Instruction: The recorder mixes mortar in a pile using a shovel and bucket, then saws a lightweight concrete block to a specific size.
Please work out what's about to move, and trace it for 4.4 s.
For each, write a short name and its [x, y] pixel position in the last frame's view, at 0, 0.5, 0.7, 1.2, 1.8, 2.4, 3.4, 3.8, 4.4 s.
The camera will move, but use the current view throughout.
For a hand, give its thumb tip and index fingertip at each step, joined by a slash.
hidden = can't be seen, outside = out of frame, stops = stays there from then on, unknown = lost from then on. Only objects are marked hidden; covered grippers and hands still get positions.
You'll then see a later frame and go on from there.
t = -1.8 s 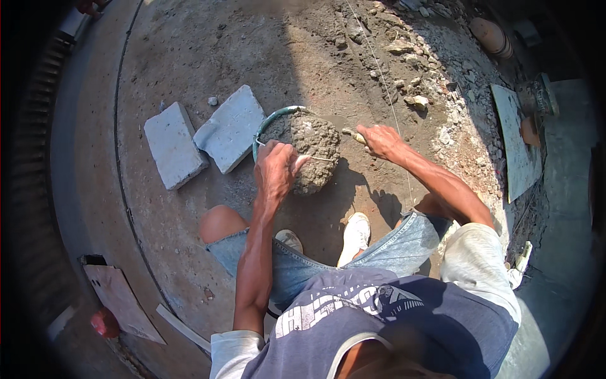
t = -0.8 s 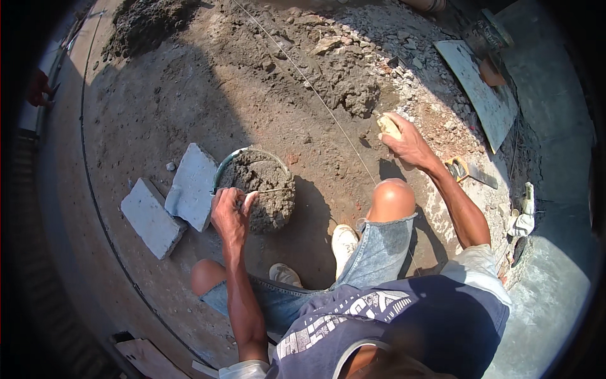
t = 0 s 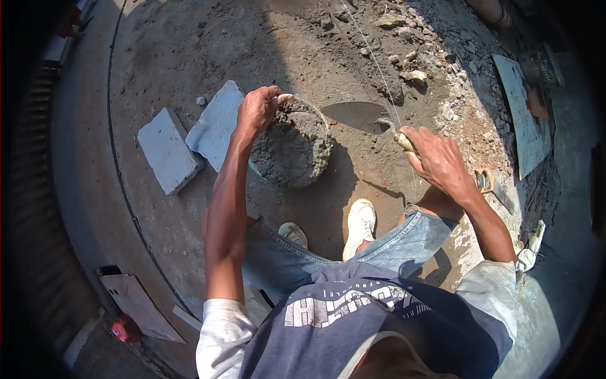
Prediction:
green mortar bucket: [289, 142] [294, 145] [286, 142] [289, 140] [280, 141] [294, 143] [272, 139] [269, 135] [269, 135]
pointed trowel with wooden handle: [373, 120] [354, 172] [337, 173] [316, 175] [430, 130] [319, 165] [439, 174] [444, 189] [436, 227]
left hand: [291, 97]/[281, 97] [256, 102]/[250, 114] [250, 99]/[239, 102] [257, 103]/[254, 110] [257, 105]/[251, 118] [272, 101]/[265, 115] [246, 111]/[244, 119] [235, 109]/[235, 120] [353, 181]/[336, 193]
right hand: [412, 153]/[408, 129] [362, 211]/[369, 189] [341, 207]/[348, 186] [325, 209]/[332, 189] [419, 166]/[430, 150] [316, 189]/[322, 175] [425, 208]/[438, 197] [438, 234]/[450, 215] [423, 262]/[433, 248]

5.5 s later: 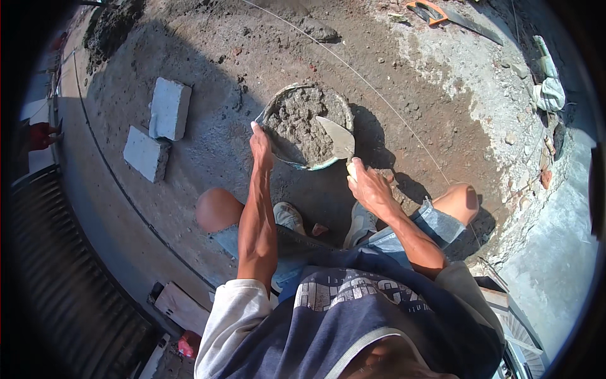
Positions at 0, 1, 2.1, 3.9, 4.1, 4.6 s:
green mortar bucket: [306, 126] [312, 125] [336, 119] [326, 121] [310, 126] [303, 124]
pointed trowel with wooden handle: [343, 144] [379, 57] [327, 141] [322, 142] [378, 125] [445, 114]
left hand: [252, 120]/[269, 134] [255, 109]/[268, 116] [277, 96]/[289, 108] [270, 102]/[284, 109] [255, 107]/[270, 111] [257, 104]/[273, 109]
right hand: [351, 179]/[356, 160] [380, 85]/[386, 62] [336, 165]/[341, 152] [340, 166]/[343, 154] [397, 163]/[396, 146] [440, 153]/[449, 139]

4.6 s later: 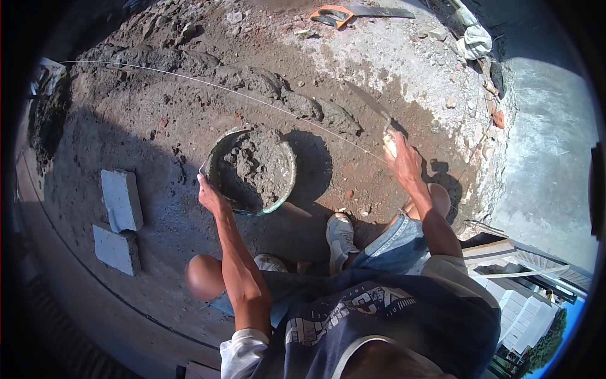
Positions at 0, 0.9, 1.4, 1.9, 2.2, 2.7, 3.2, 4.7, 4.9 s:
green mortar bucket: [250, 171] [246, 190] [242, 192] [246, 186] [247, 181] [276, 169] [262, 170] [250, 166] [263, 167]
pointed trowel with wooden handle: [379, 112] [322, 141] [235, 90] [324, 122] [351, 179] [284, 147] [291, 159] [402, 159] [334, 174]
left hand: [198, 175]/[214, 173] [212, 224]/[220, 227] [211, 224]/[218, 229] [210, 223]/[219, 223] [207, 211]/[215, 208] [249, 136]/[249, 142] [219, 155]/[225, 157] [201, 169]/[214, 170] [220, 154]/[228, 168]
right hand: [387, 151]/[391, 133] [326, 157]/[320, 163] [228, 97]/[227, 107] [318, 135]/[323, 140] [352, 207]/[361, 197] [298, 176]/[296, 163] [298, 182]/[305, 172] [398, 200]/[409, 182] [349, 206]/[355, 192]

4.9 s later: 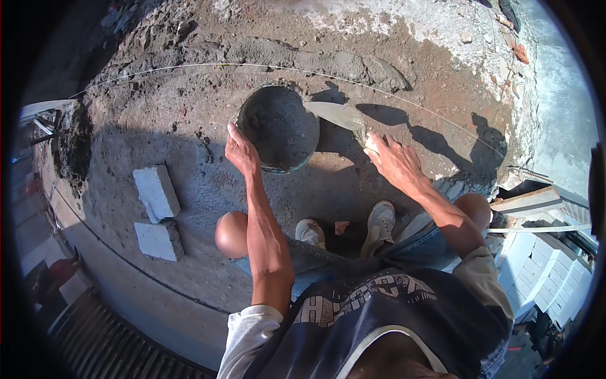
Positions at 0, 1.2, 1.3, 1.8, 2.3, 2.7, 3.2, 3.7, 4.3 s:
green mortar bucket: [277, 129] [267, 130] [266, 129] [275, 125] [296, 137] [304, 154] [308, 158] [311, 160] [307, 149]
pointed trowel with wooden handle: [349, 122] [380, 115] [421, 102] [471, 118] [355, 126] [349, 134] [337, 139] [316, 184] [356, 162]
left hand: [231, 124]/[244, 137] [215, 143]/[231, 143] [213, 144]/[230, 146] [221, 130]/[234, 134] [265, 122]/[263, 122] [259, 130]/[264, 149] [267, 132]/[268, 152] [275, 133]/[275, 154] [266, 125]/[270, 145]
right hand: [372, 153]/[376, 138] [401, 143]/[396, 126] [437, 137]/[436, 114] [463, 154]/[474, 143] [377, 158]/[378, 143] [379, 159]/[373, 145] [362, 165]/[359, 154] [330, 202]/[330, 193] [381, 189]/[376, 172]

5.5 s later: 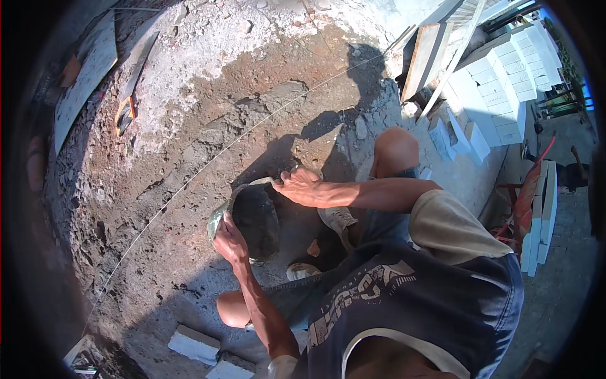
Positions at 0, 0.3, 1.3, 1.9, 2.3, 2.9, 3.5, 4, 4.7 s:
green mortar bucket: [248, 222] [258, 204] [255, 200] [254, 197] [254, 193] [256, 200] [256, 201] [259, 201] [257, 206]
pointed trowel with wooden handle: [264, 181] [276, 201] [272, 216] [330, 67] [378, 86] [290, 117] [313, 93] [281, 171] [252, 174]
left hand: [225, 214]/[225, 216] [232, 188]/[236, 195] [212, 199]/[222, 206] [211, 197]/[223, 209] [214, 189]/[223, 203] [216, 203]/[227, 213] [214, 208]/[227, 218] [220, 203]/[233, 212] [218, 200]/[227, 217]
right hand: [288, 188]/[280, 179] [297, 213]/[291, 204] [292, 223]/[290, 217] [356, 74]/[348, 63] [378, 108]/[383, 109] [297, 118]/[294, 129] [319, 102]/[328, 98] [310, 180]/[307, 175] [287, 180]/[273, 172]

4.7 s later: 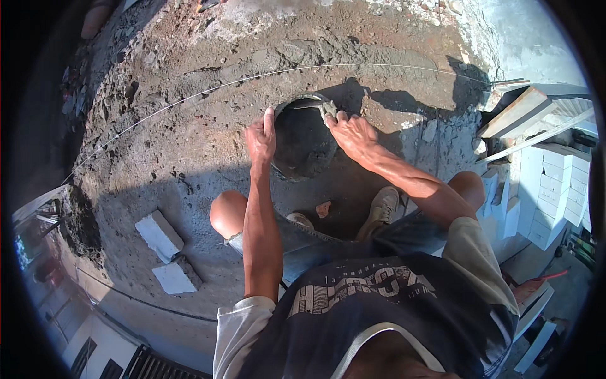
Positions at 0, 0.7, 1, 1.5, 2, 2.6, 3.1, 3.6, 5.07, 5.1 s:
pointed trowel with wooden handle: [315, 105] [330, 169] [339, 111] [324, 149] [300, 161] [435, 74] [465, 72] [334, 130] [304, 161] [303, 162]
left hand: [269, 110]/[267, 130] [275, 107]/[277, 125] [293, 115]/[292, 125] [291, 128]/[288, 132] [266, 114]/[270, 132] [246, 113]/[251, 117] [254, 114]/[262, 124] [273, 105]/[270, 125] [277, 116]/[278, 130] [273, 115]/[274, 131]
right hand: [344, 131]/[336, 116] [339, 189]/[346, 187] [356, 134]/[351, 119] [347, 163]/[340, 152] [319, 188]/[315, 169] [431, 108]/[427, 93] [463, 83]/[456, 75] [351, 166]/[350, 148] [325, 179]/[322, 167] [323, 180]/[316, 169]

